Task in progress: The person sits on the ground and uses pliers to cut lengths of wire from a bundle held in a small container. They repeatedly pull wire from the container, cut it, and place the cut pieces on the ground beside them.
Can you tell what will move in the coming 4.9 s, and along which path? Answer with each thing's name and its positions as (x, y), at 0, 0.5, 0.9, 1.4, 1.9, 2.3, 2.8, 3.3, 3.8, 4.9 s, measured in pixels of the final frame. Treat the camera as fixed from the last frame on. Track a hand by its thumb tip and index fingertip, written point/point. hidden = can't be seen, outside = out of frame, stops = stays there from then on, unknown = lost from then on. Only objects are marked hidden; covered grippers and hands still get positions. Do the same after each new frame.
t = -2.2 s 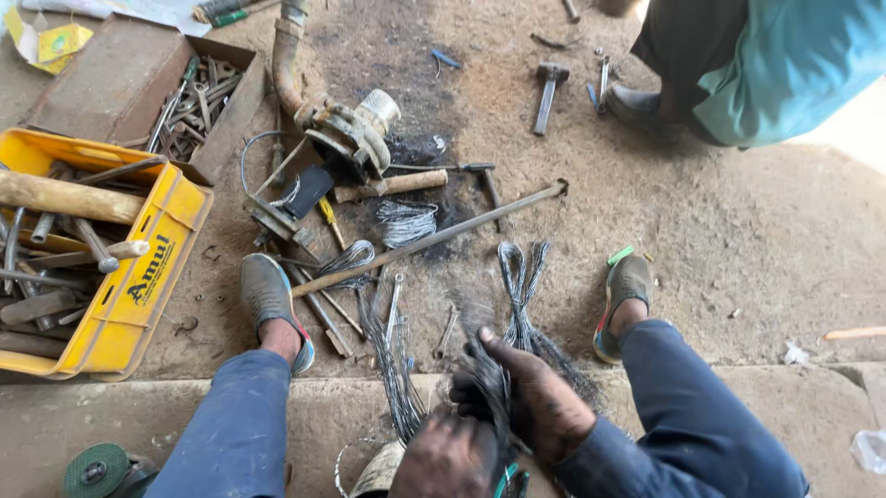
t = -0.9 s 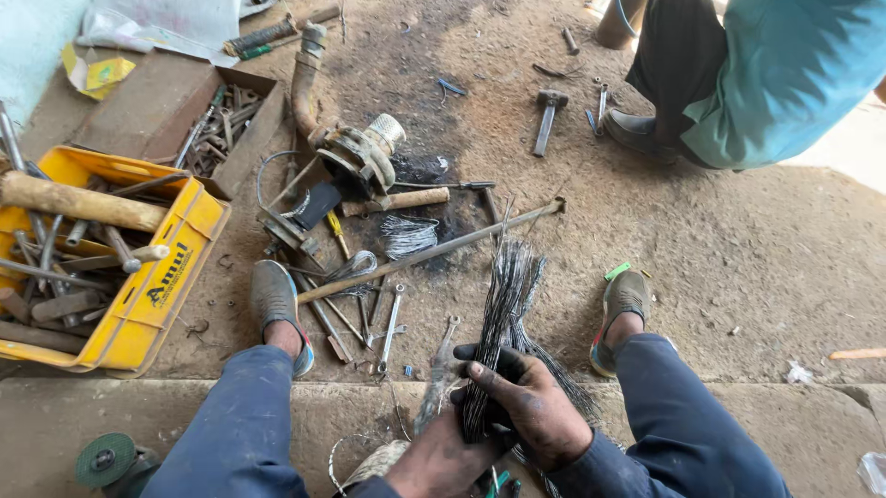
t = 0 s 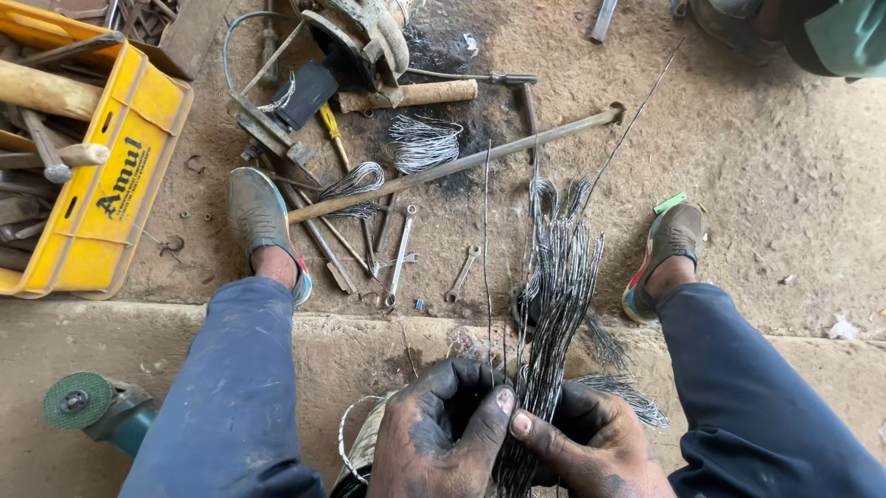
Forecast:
bundle of dark wire strands: (544, 360) (547, 367) (542, 370) (548, 366) (549, 382) (556, 390) (565, 385) (557, 388) (536, 379) (518, 380)
left hand: (500, 397)/(505, 390) (506, 404)/(505, 398) (501, 396)/(498, 384) (476, 387)/(491, 342) (500, 395)/(502, 385) (518, 406)/(513, 386) (499, 387)/(500, 382) (477, 387)/(409, 315) (524, 402)/(514, 394) (480, 393)/(473, 349)
right hand: (523, 417)/(511, 409) (522, 424)/(515, 416) (518, 419)/(511, 415) (522, 418)/(511, 399) (526, 423)/(517, 415) (535, 418)/(528, 419) (546, 403)/(531, 398) (537, 405)/(523, 399) (524, 422)/(508, 416) (526, 422)/(520, 401)

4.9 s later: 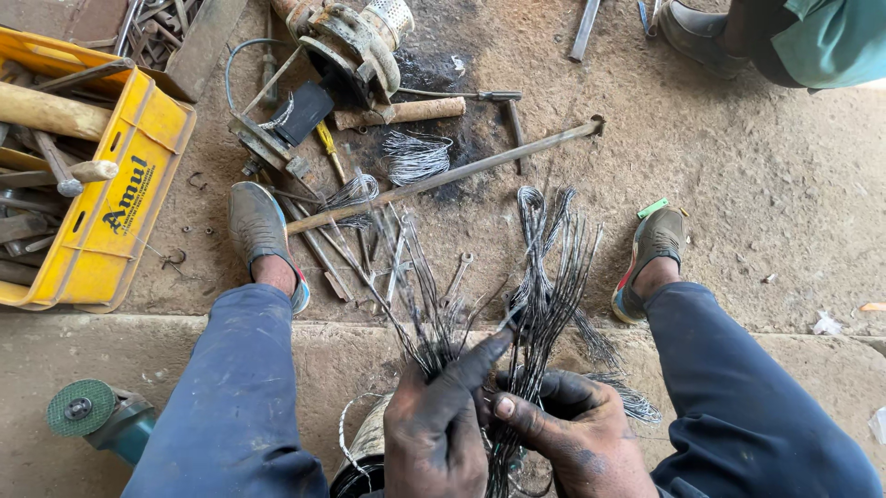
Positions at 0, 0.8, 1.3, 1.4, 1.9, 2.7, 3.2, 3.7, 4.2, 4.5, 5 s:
bundle of dark wire strands: (498, 367) (497, 370) (501, 366) (499, 367) (486, 371) (488, 365) (487, 363) (485, 363) (452, 350) (463, 358) (456, 359)
left hand: (462, 379)/(454, 338) (495, 367)/(487, 371) (496, 378)/(497, 371) (501, 385)/(499, 369) (464, 366)/(444, 313) (500, 422)/(506, 368) (497, 412)/(505, 364) (499, 410)/(500, 359) (485, 388)/(501, 355) (516, 422)/(509, 407) (483, 381)/(478, 355)
right hand: (508, 407)/(503, 389) (520, 400)/(516, 384) (519, 403)/(514, 383) (519, 404)/(512, 385) (508, 409)/(503, 404) (528, 390)/(518, 378) (540, 377)/(522, 372) (542, 376)/(528, 368) (538, 371)/(523, 367) (530, 379)/(514, 372) (555, 359)/(519, 361)

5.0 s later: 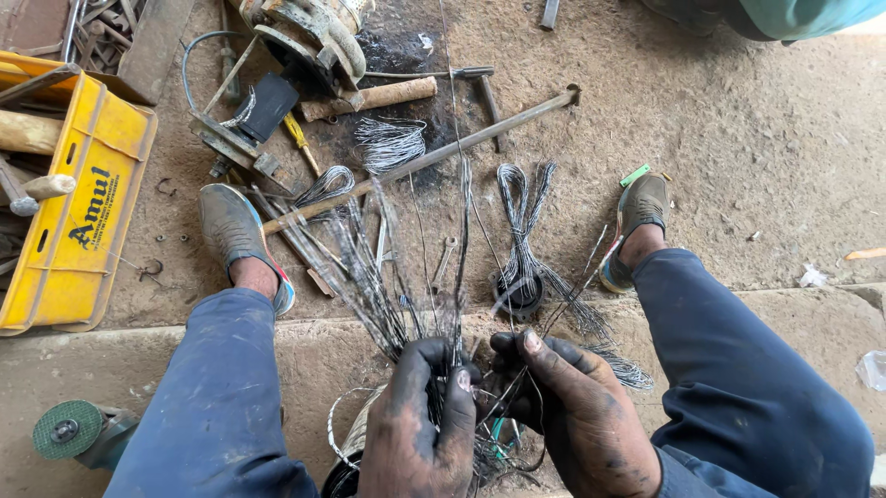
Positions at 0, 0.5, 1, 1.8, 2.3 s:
bundle of dark wire strands: (436, 353) (461, 328) (397, 301) (505, 335) (576, 305)
left hand: (464, 374)/(458, 346) (485, 381)/(425, 278) (392, 288)/(267, 200) (543, 353)/(532, 261) (560, 366)/(553, 338)
right hand: (538, 343)/(503, 348) (506, 329)/(474, 302) (453, 397)/(443, 356) (511, 293)/(497, 242) (570, 366)/(561, 349)

